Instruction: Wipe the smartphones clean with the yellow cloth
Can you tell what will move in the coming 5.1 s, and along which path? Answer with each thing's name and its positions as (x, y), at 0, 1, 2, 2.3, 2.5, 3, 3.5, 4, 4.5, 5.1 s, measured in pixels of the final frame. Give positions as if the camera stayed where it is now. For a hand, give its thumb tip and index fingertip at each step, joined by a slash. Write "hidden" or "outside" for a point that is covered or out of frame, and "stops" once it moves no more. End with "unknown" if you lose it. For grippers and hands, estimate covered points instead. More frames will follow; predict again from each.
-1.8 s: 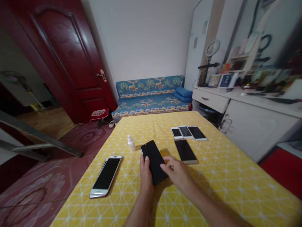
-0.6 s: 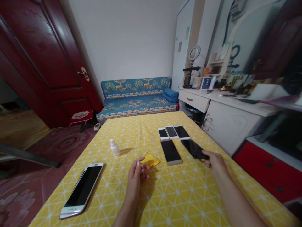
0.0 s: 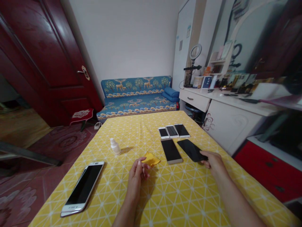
black smartphone: (192, 150) (184, 148) stops
white smartphone with pink back: (85, 185) (85, 185) (85, 185) (85, 185) (85, 185) (85, 185) (88, 180) (96, 174) (136, 157) (147, 154)
yellow cleaning cloth: (151, 159) (151, 159) (151, 159) (151, 159) (151, 159) (151, 159) (151, 159) (151, 159) (154, 153) (155, 150)
left hand: (141, 161)/(145, 159) (154, 165)/(155, 161) (171, 164)/(173, 156) (170, 163)/(173, 155) (170, 163)/(173, 154) (137, 166)/(139, 157) (91, 187)/(80, 172) (95, 185)/(88, 174) (138, 158)/(137, 153) (142, 154)/(152, 152)
right hand: (199, 151)/(201, 154) (183, 157)/(190, 152) (183, 161)/(187, 152) (183, 160)/(188, 151) (183, 160)/(188, 148) (168, 163)/(163, 158) (167, 163)/(163, 161) (159, 169)/(152, 161) (155, 154)/(153, 156) (159, 152)/(155, 149)

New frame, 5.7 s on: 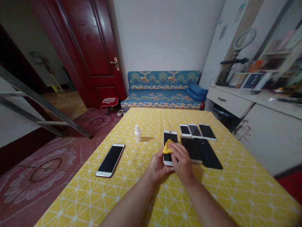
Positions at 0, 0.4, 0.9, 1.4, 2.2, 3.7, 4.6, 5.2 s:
white smartphone with pink back: (170, 148) (174, 152) (176, 159) (173, 152) (162, 142) (171, 151) (174, 155) (177, 159)
yellow cleaning cloth: (168, 147) (178, 140) (175, 141) (167, 148) (161, 158) (169, 146) (171, 144) (178, 140)
left hand: (165, 148)/(172, 149) (167, 150)/(178, 152) (170, 153)/(179, 154) (167, 152)/(173, 153) (157, 145)/(166, 146) (165, 150)/(174, 152) (168, 152)/(177, 153) (174, 156)/(181, 153)
right hand: (174, 152)/(167, 145) (184, 146)/(179, 137) (182, 147)/(176, 138) (174, 153)/(166, 144) (170, 160)/(160, 154) (177, 152)/(170, 143) (179, 151)/(172, 141) (185, 147)/(179, 138)

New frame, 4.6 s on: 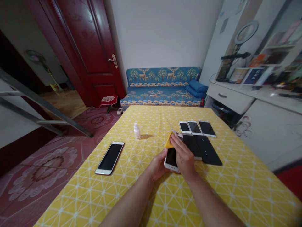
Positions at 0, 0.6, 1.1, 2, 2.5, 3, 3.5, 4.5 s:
white smartphone with pink back: (173, 153) (176, 156) (171, 148) (159, 141) (158, 141) (160, 141) (167, 148) (174, 155)
yellow cleaning cloth: (170, 141) (177, 137) (166, 147) (160, 156) (161, 158) (168, 154) (175, 143) (180, 139)
left hand: (167, 149)/(176, 150) (173, 153)/(180, 150) (171, 153)/(171, 149) (156, 140)/(165, 143) (153, 140)/(165, 141) (155, 143)/(160, 140) (164, 145)/(167, 144) (171, 153)/(173, 158)
right hand: (178, 148)/(171, 139) (184, 144)/(177, 135) (175, 152)/(165, 147) (169, 159)/(158, 154) (170, 160)/(160, 156) (176, 156)/(166, 152) (182, 149)/(175, 141) (180, 145)/(180, 141)

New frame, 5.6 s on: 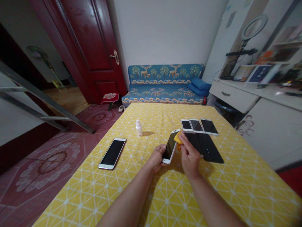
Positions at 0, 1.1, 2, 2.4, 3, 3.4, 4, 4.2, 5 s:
white smartphone with pink back: (171, 146) (157, 138) (163, 138) (167, 138) (163, 138) (163, 142) (169, 151) (172, 154) (162, 140)
yellow cleaning cloth: (178, 139) (166, 145) (168, 148) (163, 148) (162, 153) (164, 151) (174, 140) (178, 141) (161, 148)
left hand: (170, 144)/(168, 149) (162, 141)/(159, 144) (167, 143)/(164, 135) (165, 142)/(167, 142) (158, 141)/(168, 138) (157, 141)/(165, 141) (165, 143)/(173, 144) (168, 145)/(175, 146) (158, 141)/(167, 138)
right hand: (182, 145)/(179, 135) (173, 152)/(162, 148) (174, 152)/(167, 144) (171, 152)/(161, 146) (168, 156)/(157, 154) (168, 156)/(156, 154) (170, 146)/(172, 133) (173, 145)/(180, 131) (162, 157)/(154, 148)

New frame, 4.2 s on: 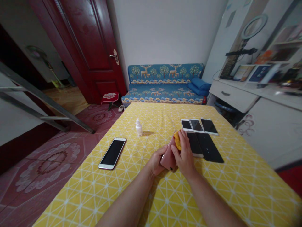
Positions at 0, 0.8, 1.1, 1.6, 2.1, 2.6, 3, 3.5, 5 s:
white smartphone with pink back: (172, 154) (162, 140) (159, 140) (168, 144) (174, 155) (173, 151) (173, 152) hidden (163, 138)
yellow cleaning cloth: (178, 141) (161, 148) (159, 153) (167, 145) (179, 137) (184, 139) (183, 137) (166, 144) (170, 144)
left hand: (168, 145)/(175, 146) (158, 141)/(167, 138) (153, 139)/(163, 135) (162, 142)/(168, 139) (170, 146)/(179, 147) (166, 145)/(178, 147) (166, 144)/(172, 146) unknown
right hand: (173, 145)/(180, 131) (162, 157)/(154, 148) (163, 158)/(153, 155) (168, 152)/(159, 143) (184, 144)/(177, 134) (189, 143)/(183, 135) (188, 143)/(182, 135) (173, 152)/(164, 145) (173, 151)/(163, 146)

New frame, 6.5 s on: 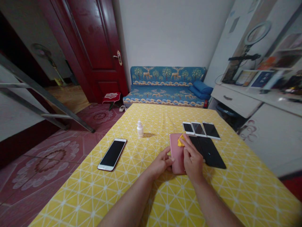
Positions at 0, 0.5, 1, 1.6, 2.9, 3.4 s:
white smartphone with pink back: (178, 153) (171, 145) (167, 142) (165, 144) (169, 147) (168, 142)
yellow cleaning cloth: (182, 141) (178, 143) (179, 144) (179, 141) (177, 148) (166, 152)
left hand: (179, 159)/(178, 146) (172, 150)/(171, 141) (169, 149)/(168, 142) (170, 150)/(167, 141) (172, 152)/(168, 141) (166, 147)/(166, 139)
right hand: (185, 148)/(180, 138) (182, 149)/(177, 142) (184, 148)/(179, 142) (183, 149)/(179, 141) (185, 157)/(179, 148) (175, 161)/(166, 153)

